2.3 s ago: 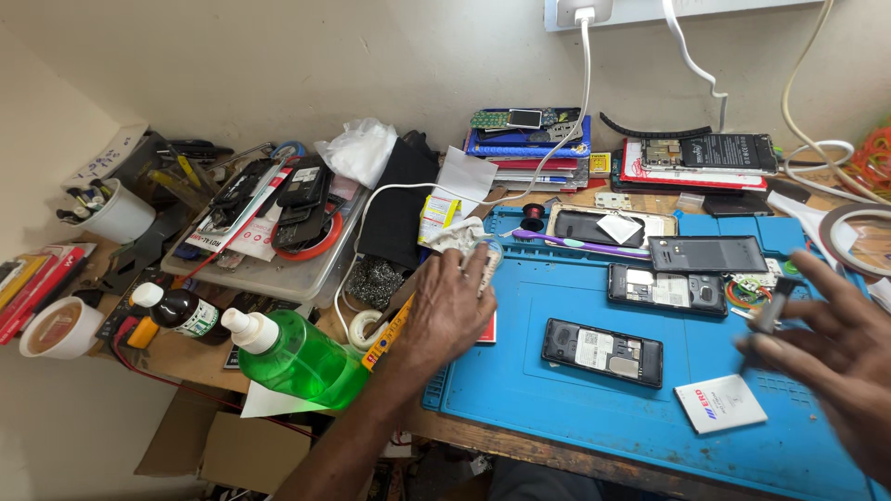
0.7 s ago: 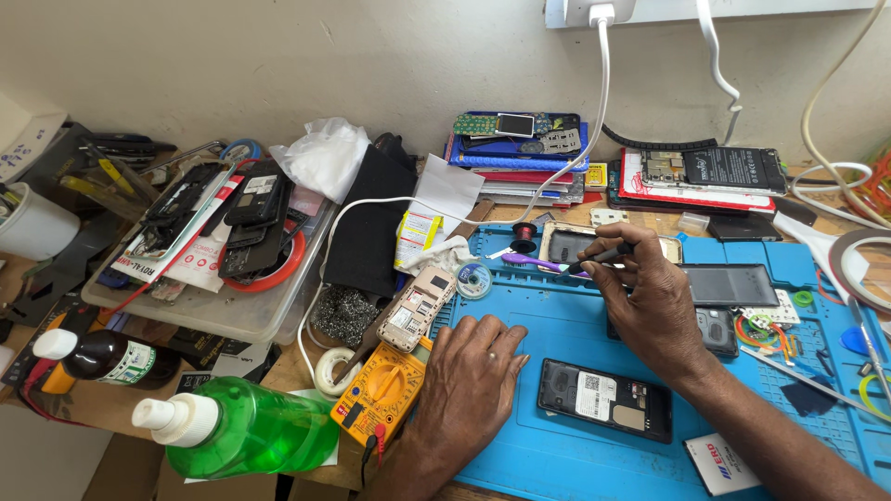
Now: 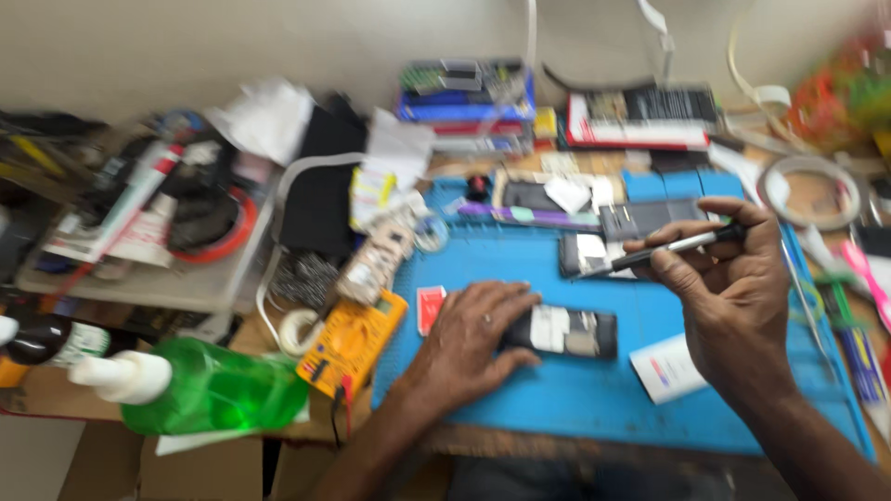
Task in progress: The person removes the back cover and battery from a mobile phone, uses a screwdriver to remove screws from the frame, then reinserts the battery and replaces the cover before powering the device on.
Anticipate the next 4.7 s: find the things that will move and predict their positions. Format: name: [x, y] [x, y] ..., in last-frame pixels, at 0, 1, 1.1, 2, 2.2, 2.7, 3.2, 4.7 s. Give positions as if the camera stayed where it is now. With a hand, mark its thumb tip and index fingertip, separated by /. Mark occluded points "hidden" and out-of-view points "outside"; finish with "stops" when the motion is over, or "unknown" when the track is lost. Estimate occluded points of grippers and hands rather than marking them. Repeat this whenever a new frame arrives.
black and silver precision screwdriver: [668, 248] [659, 329] [660, 328] [569, 211] [566, 209] [613, 233] [652, 264] [696, 268]
left hand: [533, 355]/[534, 294] [578, 367]/[566, 359] [578, 367]/[564, 359] [467, 267]/[456, 249] [464, 266]/[458, 250] [521, 286]/[513, 265] [536, 291]/[541, 295] [472, 279]/[470, 274]
right hand: [659, 258]/[701, 208] [669, 337]/[702, 290] [670, 336]/[703, 288] [553, 224]/[561, 190] [553, 222]/[562, 186] [615, 237]/[645, 191] [652, 268]/[691, 220] [678, 282]/[738, 234]

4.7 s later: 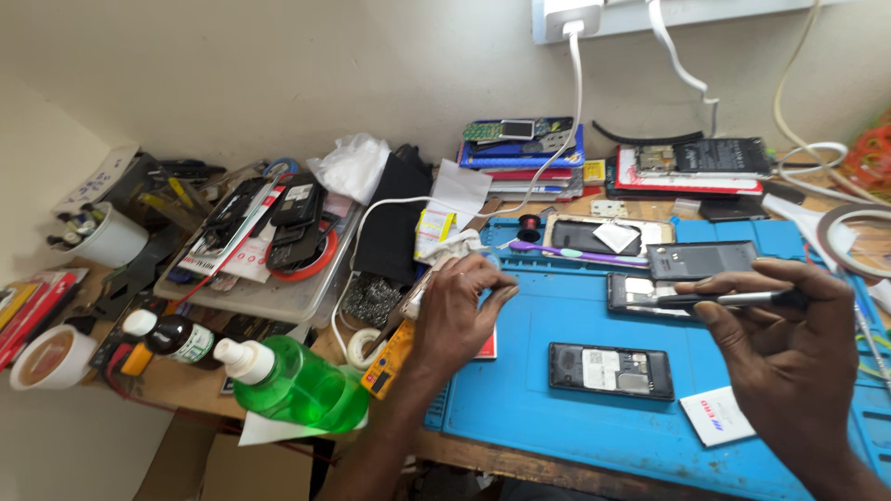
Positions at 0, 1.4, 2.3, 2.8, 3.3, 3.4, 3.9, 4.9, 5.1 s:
black and silver precision screwdriver: [724, 298] [585, 211] [686, 201] [647, 205] [679, 219] [686, 222] [720, 237] [587, 235] [602, 232]
purple toothbrush: [576, 253] [576, 253] [576, 253] [576, 253] [621, 229] [627, 230] [633, 228] [573, 195] [573, 195]
left hand: [518, 300]/[517, 296] [429, 257]/[421, 250] [422, 231]/[429, 224] [564, 250]/[559, 244] [574, 250]/[554, 236] [579, 247]/[561, 235] [560, 240]/[563, 233] [542, 236]/[543, 219] [546, 259]/[547, 252]
right hand: [708, 310]/[761, 268] [587, 245]/[594, 236] [670, 237]/[673, 229] [634, 244]/[633, 225] [682, 272]/[688, 251] [679, 274]/[684, 253] [696, 277]/[692, 254] [594, 259]/[590, 257] [608, 262]/[604, 257]

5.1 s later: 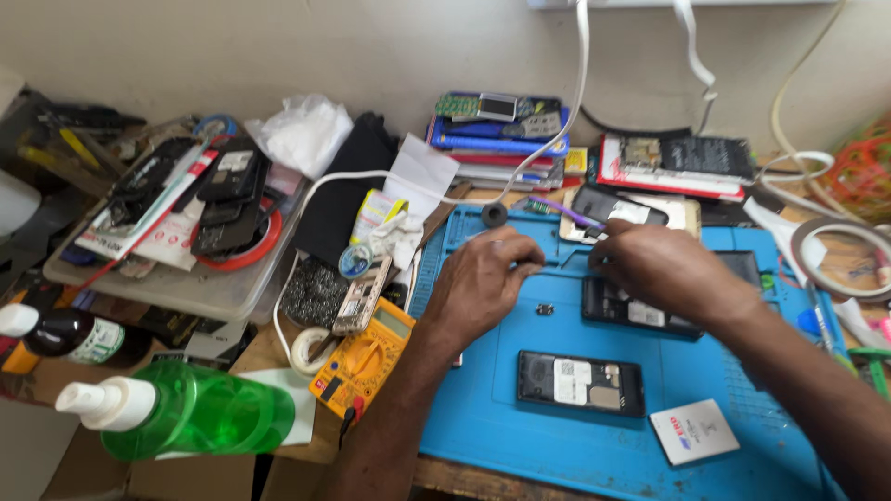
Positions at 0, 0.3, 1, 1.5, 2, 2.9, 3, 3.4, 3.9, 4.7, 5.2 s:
black and silver precision screwdriver: [596, 237] [617, 244] [584, 276] [587, 272] [588, 270] [596, 262] [599, 261] [595, 262] [596, 273] [592, 306] [590, 327]
small magnet with screws: [544, 309] [544, 306] [549, 308] [563, 304] [565, 303] [565, 295] [566, 297] [568, 302] [535, 308] [534, 307] hidden
left hand: [536, 270]/[538, 261] [535, 312]/[537, 299] [544, 309]/[542, 302] [556, 303]/[558, 300] [558, 305]/[560, 301] [560, 301]/[563, 293] [559, 301]/[562, 293] [561, 305]/[564, 297] [535, 305]/[531, 292] [555, 298]/[545, 287] [558, 305]/[547, 296]
right hand: [601, 271]/[596, 265] [601, 288]/[594, 276] [577, 313]/[568, 297] [585, 308]/[570, 294] [587, 315]/[573, 296] [583, 313]/[576, 295] [582, 314]/[577, 294] [588, 308]/[582, 300] [584, 307]/[584, 309] [601, 370]/[597, 352] [602, 366]/[603, 354]

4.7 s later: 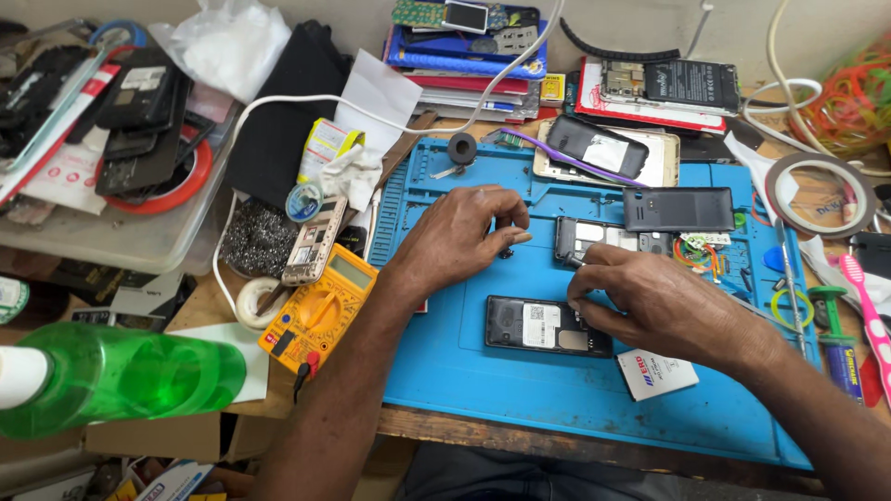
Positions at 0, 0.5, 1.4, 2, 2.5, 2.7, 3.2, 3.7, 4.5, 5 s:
black and silver precision screwdriver: [569, 249] [565, 272] [634, 295] [622, 289] [629, 278] [621, 281] [633, 259] [629, 256] [606, 284] [593, 276]
left hand: [529, 241]/[518, 230] [532, 249]/[519, 240] [527, 306]/[540, 297] [528, 305]/[541, 297] [527, 305]/[539, 298] [527, 305]/[539, 297] stops
right hand: [575, 317]/[572, 299] [576, 313]/[578, 300] [608, 310]/[647, 257] [605, 303]/[638, 254] [614, 289]/[652, 239] [608, 292]/[645, 243] [629, 259]/[670, 200] [628, 252]/[663, 194] [594, 297]/[615, 240] [583, 291]/[593, 235]

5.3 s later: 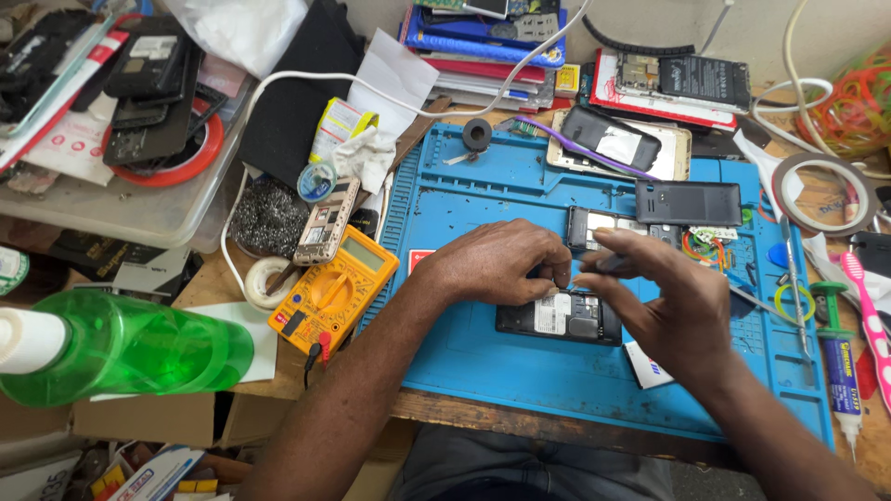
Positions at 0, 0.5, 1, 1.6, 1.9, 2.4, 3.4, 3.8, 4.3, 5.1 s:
black and silver precision screwdriver: [607, 267] [606, 271] [619, 268] [630, 262] [663, 226] [658, 238] [652, 242] [650, 244] [720, 251] [710, 264]
left hand: [542, 295]/[557, 286] [543, 294]/[555, 286] [545, 296]/[557, 287] [518, 228]/[522, 221] [510, 248]/[517, 235] [493, 236]/[504, 226] [509, 246]/[511, 239] [510, 251]/[508, 244] [567, 205]/[555, 229] [586, 217]/[574, 247]
right hand: [589, 289]/[608, 235] [588, 292]/[606, 242] [597, 285]/[631, 224] [603, 280]/[639, 213] [643, 238]/[723, 162] [631, 252]/[704, 179] [628, 259]/[704, 178] [627, 261]/[703, 180] [670, 257]/[804, 219] [661, 271]/[771, 247]

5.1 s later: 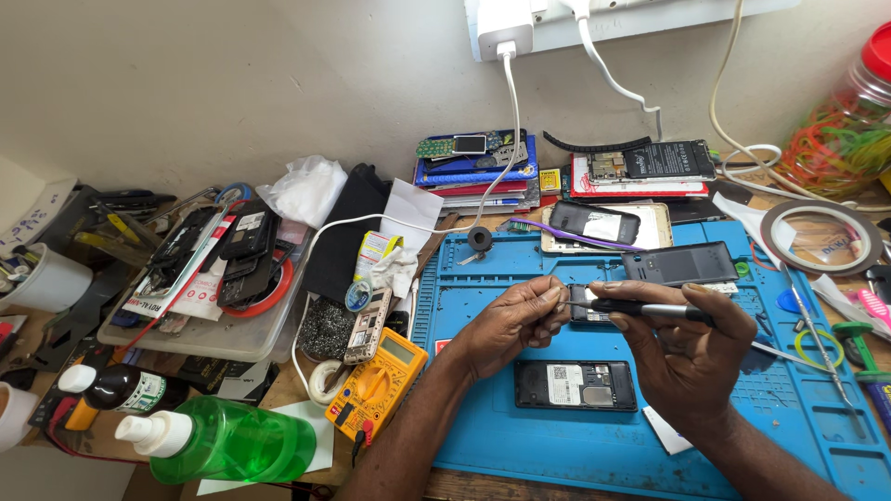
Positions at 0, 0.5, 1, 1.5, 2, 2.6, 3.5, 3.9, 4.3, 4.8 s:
black and silver precision screwdriver: [643, 309] [640, 306] [643, 305] [640, 306] [634, 305] [621, 381] [596, 382] [585, 379] [591, 371] [593, 372]
left hand: [557, 285]/[554, 311] [558, 285]/[555, 312] [558, 284]/[558, 309] [558, 283]/[559, 309] [560, 282]/[561, 307] [547, 399]/[556, 346] stops
right hand: [616, 321]/[674, 289] [617, 320]/[672, 289] [617, 316]/[674, 285] [618, 318]/[679, 285] [608, 315]/[670, 282] [608, 398]/[639, 345] [586, 400]/[599, 354] [585, 407]/[569, 361] [582, 389]/[578, 344] [586, 391]/[592, 348]

